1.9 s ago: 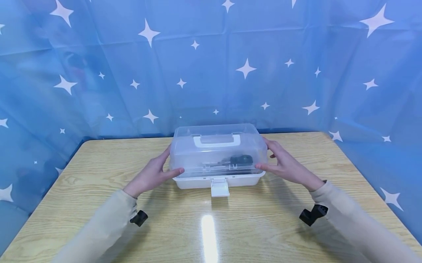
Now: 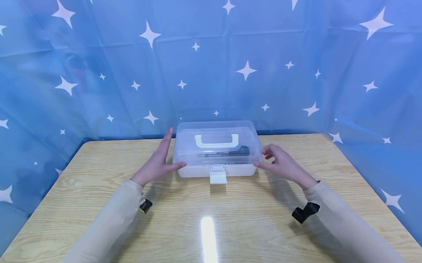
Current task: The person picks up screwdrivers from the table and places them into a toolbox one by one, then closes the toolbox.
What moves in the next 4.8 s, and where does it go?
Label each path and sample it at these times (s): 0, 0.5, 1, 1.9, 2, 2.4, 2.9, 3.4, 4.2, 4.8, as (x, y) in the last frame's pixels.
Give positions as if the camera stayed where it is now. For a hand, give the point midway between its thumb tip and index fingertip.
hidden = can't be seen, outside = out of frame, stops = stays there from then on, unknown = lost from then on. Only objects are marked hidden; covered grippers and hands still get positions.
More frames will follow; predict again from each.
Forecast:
left hand: (185, 146) (194, 141) (194, 140) (191, 135) stops
right hand: (264, 159) (252, 183) (231, 182) (230, 175) (230, 174) (229, 173) (228, 175) (228, 175) (226, 170) (223, 172)

